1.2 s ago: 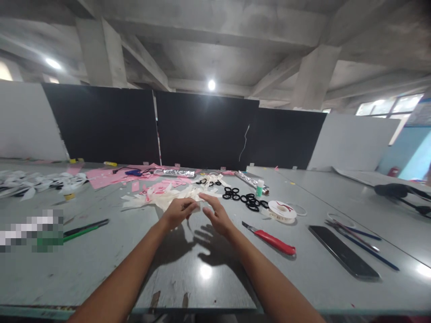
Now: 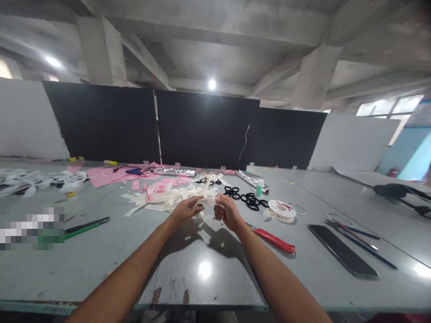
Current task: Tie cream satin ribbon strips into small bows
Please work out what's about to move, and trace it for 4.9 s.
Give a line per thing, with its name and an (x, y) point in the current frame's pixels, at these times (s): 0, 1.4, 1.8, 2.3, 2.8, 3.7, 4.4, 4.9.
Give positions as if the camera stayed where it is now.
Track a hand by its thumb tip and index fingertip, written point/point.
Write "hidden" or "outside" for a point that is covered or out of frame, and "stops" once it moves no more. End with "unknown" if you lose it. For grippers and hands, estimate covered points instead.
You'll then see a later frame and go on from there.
cream satin ribbon strip: (209, 201) (204, 213) (205, 203) (205, 209) (204, 211) (214, 210) (214, 211) (216, 206)
left hand: (203, 208)/(204, 202) (203, 213)/(211, 208) (198, 203)/(202, 197) (203, 209)/(206, 204) (203, 207)/(201, 207) outside unknown
right hand: (217, 198)/(220, 203) (203, 210)/(199, 204) (215, 203)/(211, 200) (212, 205)/(210, 203) (213, 205)/(209, 203) (221, 198)/(219, 197) (222, 197)/(220, 196) (219, 200)/(215, 199)

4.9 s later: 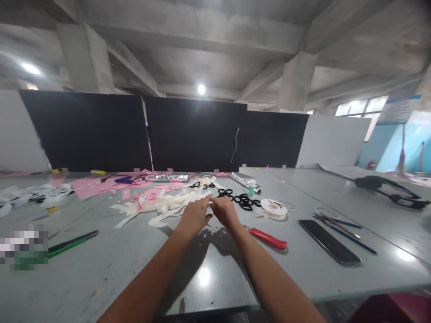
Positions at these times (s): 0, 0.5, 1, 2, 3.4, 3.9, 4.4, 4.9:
cream satin ribbon strip: (210, 209) (206, 193) (209, 197) (197, 214) (196, 212) (202, 209) (202, 199) (200, 203)
left hand: (209, 210)/(212, 195) (173, 193)/(175, 200) (208, 214)/(208, 190) (195, 204)/(197, 215) (187, 205)/(189, 210) (185, 194)/(184, 195) (193, 194)/(196, 197) (195, 195)/(196, 196)
right hand: (212, 203)/(209, 202) (237, 188)/(235, 186) (215, 199)/(213, 197) (206, 201)/(194, 216) (208, 206)/(208, 215) (225, 189)/(219, 191) (209, 197)/(207, 199) (205, 202)/(204, 203)

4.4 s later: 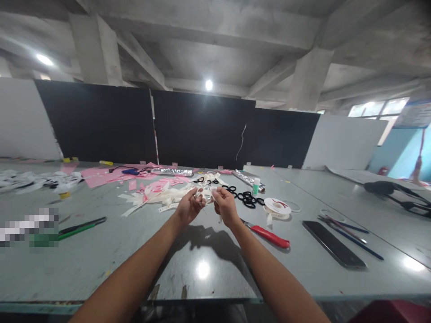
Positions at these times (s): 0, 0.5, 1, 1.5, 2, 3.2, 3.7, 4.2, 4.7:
cream satin ribbon strip: (207, 194) (205, 198) (206, 206) (204, 203) (208, 202) (207, 201) (205, 193) (210, 201) (209, 195)
left hand: (198, 188)/(201, 191) (200, 189)/(201, 190) (206, 206)/(206, 203) (208, 203)/(206, 199) (205, 201)/(207, 190) (206, 200)/(207, 192) (196, 190)/(193, 184) (205, 197)/(210, 195) (197, 190)/(196, 195)
right hand: (213, 191)/(212, 193) (210, 196)/(208, 198) (206, 200)/(202, 200) (205, 200)/(202, 201) (210, 199)/(211, 203) (209, 198)/(208, 199) (221, 192)/(222, 197) (212, 203)/(213, 207) (226, 197)/(223, 196)

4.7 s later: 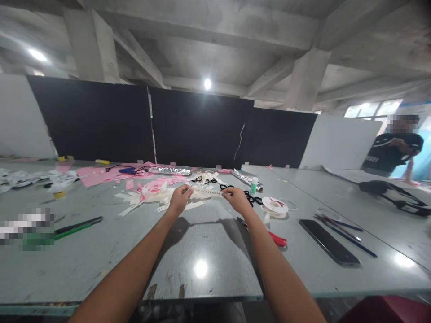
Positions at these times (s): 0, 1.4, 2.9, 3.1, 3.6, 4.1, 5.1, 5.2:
left hand: (195, 189)/(194, 194) (197, 192)/(191, 201) (201, 188)/(200, 193) (203, 189)/(198, 193) (205, 203)/(204, 186) (208, 202)/(202, 182) (208, 201)/(205, 190) (210, 202)/(206, 190)
right hand: (224, 196)/(221, 195) (218, 192)/(210, 202) (210, 192)/(212, 190) (207, 194)/(206, 195) (204, 198)/(200, 199) (208, 195)/(205, 198) stops

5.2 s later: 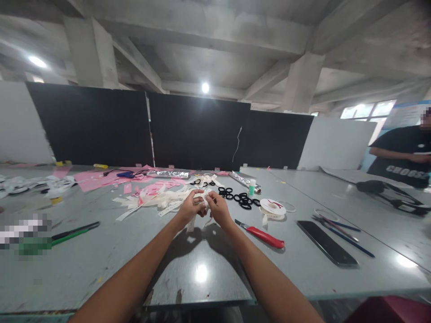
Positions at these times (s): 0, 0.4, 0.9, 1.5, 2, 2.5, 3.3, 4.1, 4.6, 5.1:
cream satin ribbon strip: (203, 199) (201, 197) (203, 208) (203, 201) (198, 201) (201, 199) (194, 211) (202, 207) (201, 199) (202, 199)
left hand: (207, 204)/(203, 193) (192, 197)/(190, 186) (199, 201)/(200, 206) (198, 197)/(196, 204) (187, 189)/(187, 196) (198, 192)/(195, 203) (199, 193)/(200, 196) (202, 198)/(203, 209) (196, 193)/(196, 198) (200, 192)/(197, 199)
right hand: (207, 197)/(205, 200) (216, 189)/(217, 193) (224, 192)/(220, 181) (218, 194)/(217, 205) (220, 187)/(215, 195) (209, 193)/(211, 197) (194, 208)/(193, 206) (206, 196)/(205, 201) (209, 194)/(205, 193) (208, 193)/(207, 196)

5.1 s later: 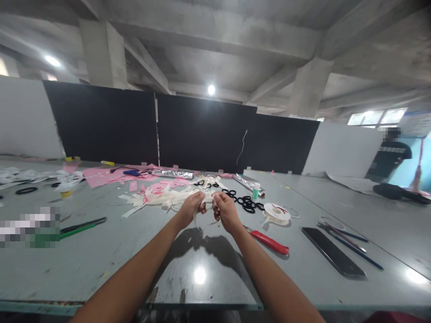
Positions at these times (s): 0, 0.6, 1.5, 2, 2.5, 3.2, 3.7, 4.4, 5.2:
cream satin ribbon strip: (207, 200) (208, 199) (208, 206) (205, 209) (206, 200) (208, 201) (206, 201) (205, 203) (199, 198)
left hand: (206, 193)/(203, 200) (210, 207)/(209, 191) (213, 206)/(212, 195) (209, 199)/(206, 194) (200, 197)/(204, 197) (208, 199)/(207, 200) (203, 195)/(203, 198) (203, 196)/(203, 198) (193, 190)/(193, 192)
right hand: (214, 195)/(212, 197) (210, 198)/(208, 201) (208, 200)/(209, 206) (205, 207)/(204, 209) (211, 200)/(210, 203) (210, 201)/(209, 204) (213, 203)/(211, 194) (208, 204)/(208, 197) (206, 210)/(205, 202)

